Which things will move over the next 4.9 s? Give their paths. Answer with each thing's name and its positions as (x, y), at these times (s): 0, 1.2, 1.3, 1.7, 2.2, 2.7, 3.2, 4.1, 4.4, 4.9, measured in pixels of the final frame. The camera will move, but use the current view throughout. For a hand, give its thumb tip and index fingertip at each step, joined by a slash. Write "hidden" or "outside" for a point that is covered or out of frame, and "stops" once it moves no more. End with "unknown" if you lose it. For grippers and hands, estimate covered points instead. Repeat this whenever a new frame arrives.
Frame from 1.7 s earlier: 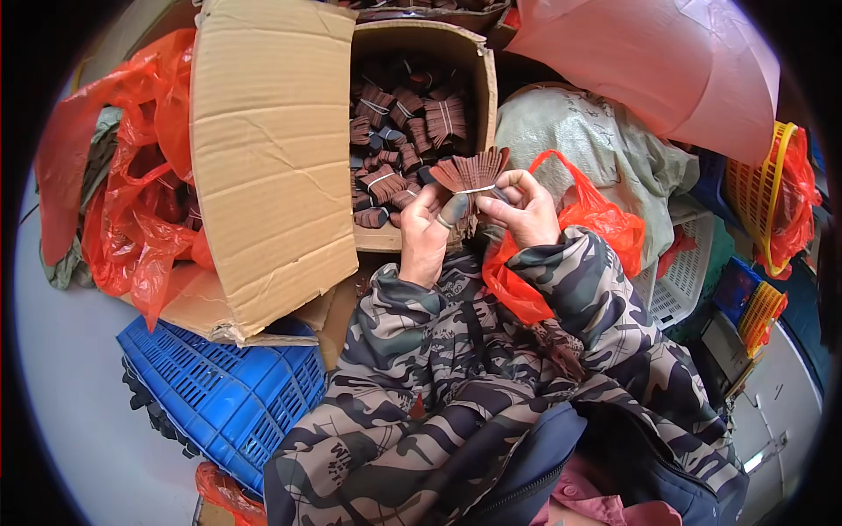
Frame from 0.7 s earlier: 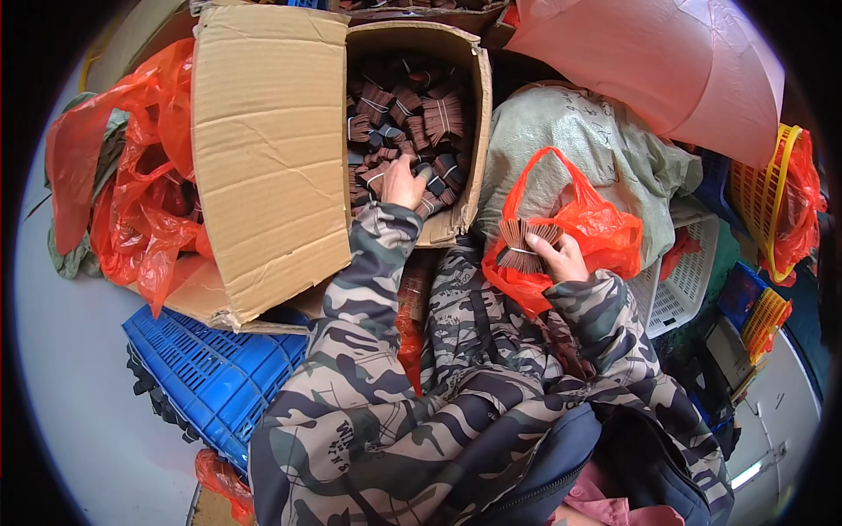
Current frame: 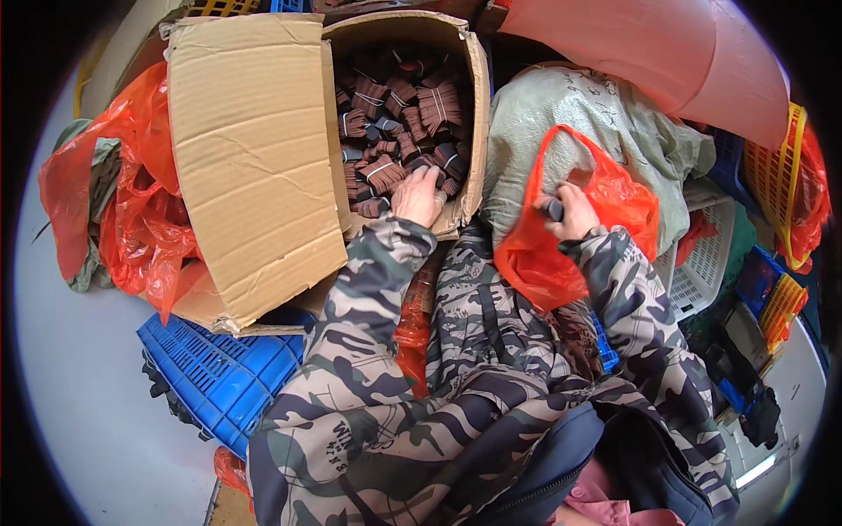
bundle of orange-brown leather pieces: (553, 208) hidden hidden hidden (651, 218) (623, 242) (618, 236) (603, 214) (600, 213) (601, 203)
red plastic bag: (579, 230) (603, 260) (607, 270) (645, 337) (620, 333) (639, 337) (668, 296) stops
pale green woven sack: (592, 138) (592, 138) (592, 138) (592, 138) (605, 218) (598, 215) (608, 233) (617, 256) (625, 249) (622, 245)
left hand: (439, 192)/(435, 170) (639, 247)/(616, 224) (643, 250)/(624, 230) (677, 324)/(672, 310) (659, 363)/(658, 353) (679, 349)/(676, 342) (615, 201)/(598, 185) (565, 199)/(556, 202) (563, 196)/(557, 194) (564, 165)/(555, 158)
right hand: (548, 223)/(555, 200) (653, 230)/(647, 226) (651, 249)/(645, 243) (704, 347)/(702, 334) (650, 239)/(648, 229) (624, 258)/(622, 245) (622, 244)/(619, 238) (601, 220)/(602, 213) (596, 219)/(596, 211) (603, 209)/(605, 205)

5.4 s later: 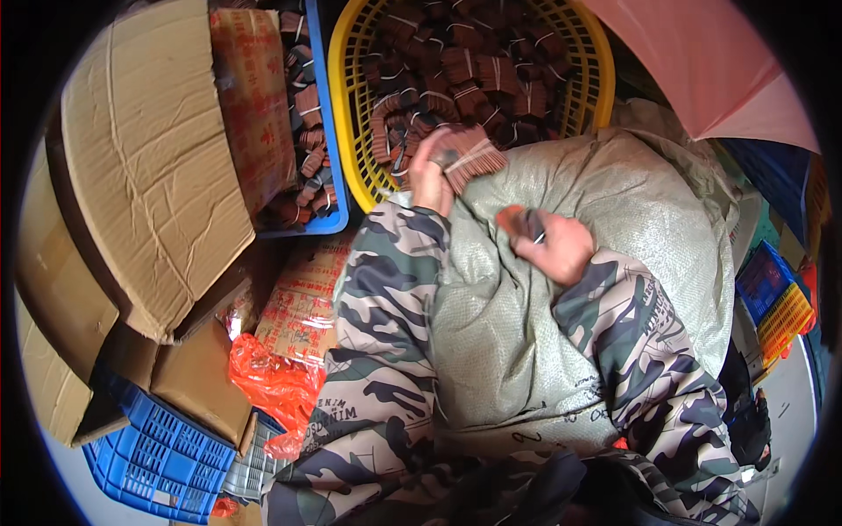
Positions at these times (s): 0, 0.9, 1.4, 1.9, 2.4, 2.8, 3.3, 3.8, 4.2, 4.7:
bundle of orange-brown leather pieces: (521, 224) (510, 212) (524, 188) (536, 177) (516, 199) (533, 201) (508, 221) (511, 206) (525, 204) (555, 201)
pale green woven sack: (566, 283) (565, 276) (569, 254) (569, 247) (569, 265) (593, 274) stops
banded bundle of brown leather pieces: (470, 156) (499, 194) (513, 169) (520, 157) (503, 180) (527, 174) (507, 197) (510, 182) (528, 177) (560, 174)
left hand: (450, 159)/(450, 136) (447, 163)/(431, 157) (419, 153)/(394, 163) (435, 103)/(415, 92) (449, 156)/(439, 132) (504, 224)/(512, 211) (463, 198)/(443, 184) (467, 177)/(452, 156) (528, 145)/(526, 132) (521, 159)/(516, 149)
right hand: (518, 239)/(530, 226) (502, 232)/(507, 213) (506, 210)/(507, 198) (526, 192)/(525, 185) (510, 216)/(517, 207) (524, 224)/(533, 195) (506, 236)/(513, 216) (508, 225)/(516, 205) (530, 220)/(537, 203) (555, 216)/(563, 198)

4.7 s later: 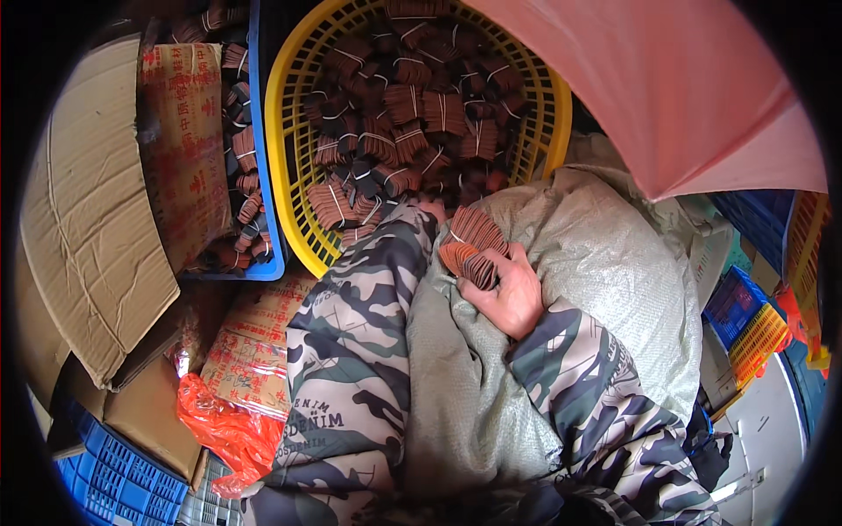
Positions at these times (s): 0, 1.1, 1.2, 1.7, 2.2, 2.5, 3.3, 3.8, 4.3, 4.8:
bundle of orange-brown leather pieces: (468, 264) (443, 229) (440, 231) (343, 217) hidden hidden hidden hidden outside outside
banded bundle of brown leather pieces: (476, 230) (447, 197) (445, 198) (314, 168) hidden hidden hidden hidden hidden hidden
thick banded bundle of brown leather pieces: hidden hidden hidden (99, 328) hidden hidden outside outside outside outside
left hand: (449, 203)/(445, 191) (456, 134)/(459, 111) (452, 133)/(453, 111) (93, 364)/(94, 275) unknown
right hand: (468, 283)/(479, 259) (437, 247)/(448, 232) (435, 249)/(445, 234) (303, 267)/(319, 207) unknown

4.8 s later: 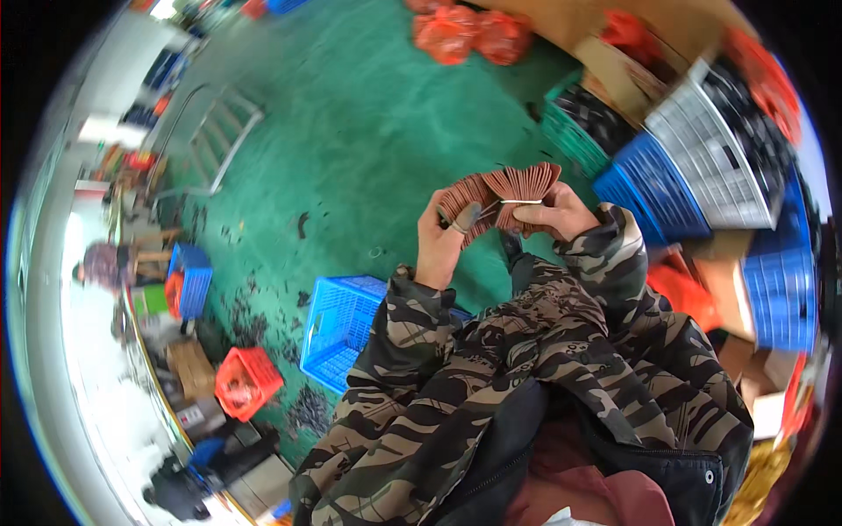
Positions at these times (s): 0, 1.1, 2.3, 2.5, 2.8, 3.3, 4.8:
bundle of orange-brown leather pieces: (524, 195) (160, 291) (141, 375) (141, 385) (145, 396) (151, 410) (156, 418)
thick banded bundle of brown leather pieces: (468, 206) (162, 309) (151, 394) (152, 404) (158, 418) (161, 438) (164, 442)
white rubber band: (521, 203) hidden (136, 376) (137, 386) (140, 397) (147, 413) (154, 420)
left hand: (475, 209)/(468, 192) (141, 304)/(141, 306) (139, 394)/(141, 397) (141, 404)/(143, 407) (147, 416)/(150, 420) (152, 438)/(153, 439) (150, 423)/(149, 423)
right hand: (517, 214)/(507, 203) (138, 299)/(139, 292) (127, 379)/(131, 381) (129, 389)/(131, 389) (132, 399)/(135, 401) (141, 417)/(144, 417) (147, 423)/(148, 422)

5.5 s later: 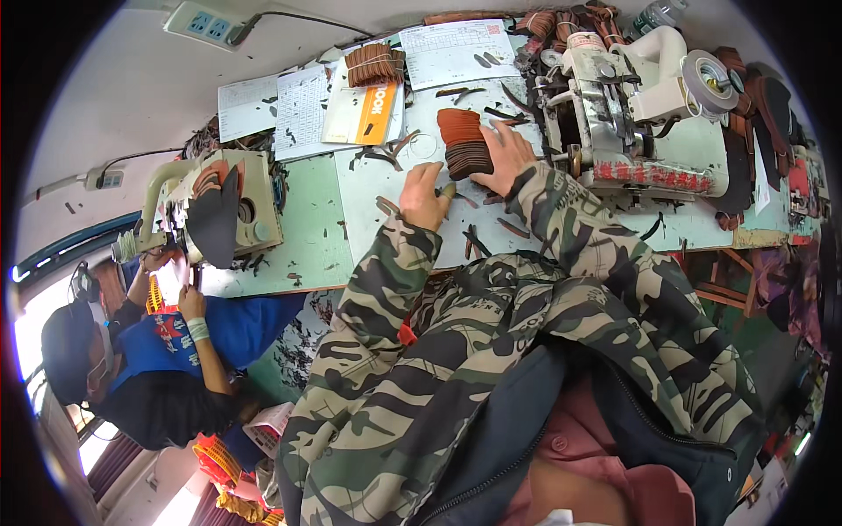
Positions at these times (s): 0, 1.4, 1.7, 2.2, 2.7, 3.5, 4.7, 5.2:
bundle of orange-brown leather pieces: (463, 143) (464, 142) (465, 137) (465, 119) stops
small stack of orange leather pieces: hidden hidden hidden (496, 163) (560, 165) (710, 194) (653, 136) (657, 138)
left hand: (448, 186)/(437, 161) (467, 171)/(457, 142) (465, 171)/(463, 147) (486, 185)/(485, 162) (547, 177)/(549, 155) (712, 185)/(701, 178) (657, 119)/(653, 135) (655, 119)/(653, 137)
right hand: (477, 175)/(482, 127) (481, 170)/(483, 137) (482, 175)/(482, 138) (489, 167)/(495, 151) (551, 168)/(551, 148) (712, 192)/(710, 178) (686, 146)/(682, 134) (681, 146)/(680, 135)

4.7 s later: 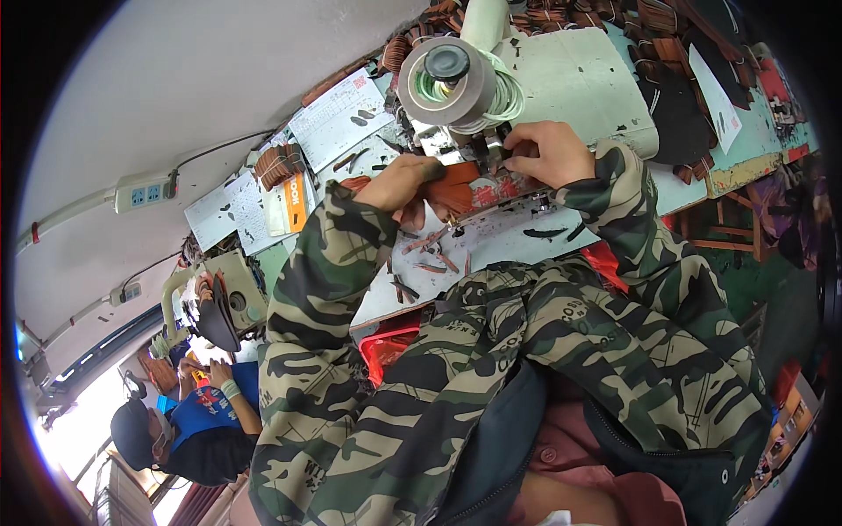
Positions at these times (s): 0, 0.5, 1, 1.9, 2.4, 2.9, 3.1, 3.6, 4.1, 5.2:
small stack of orange leather pieces: (450, 185) (459, 182) (501, 255) (470, 179) (469, 189) (462, 178) (465, 191) (459, 181) (462, 195) (474, 176)
orange leather pieces: hidden hidden hidden hidden (508, 159) (528, 164) (503, 163) (520, 157) (519, 182) (524, 165)
left hand: (445, 164)/(455, 180) (446, 164)/(457, 182) (492, 234)/(492, 254) (459, 155)/(472, 167) (459, 166)/(469, 181) (454, 155)/(466, 173) (457, 165)/(466, 182) (448, 165)/(457, 177) (444, 173)/(452, 185) (464, 163)/(465, 166)
right hand: (511, 163)/(509, 146) (505, 167)/(507, 148) (563, 139)/(564, 130) (529, 168)/(521, 157) (521, 154)/(513, 142) (543, 164)/(534, 150) (520, 163)/(513, 147) (527, 157)/(522, 141) (527, 182)/(517, 164) (529, 169)/(517, 153)

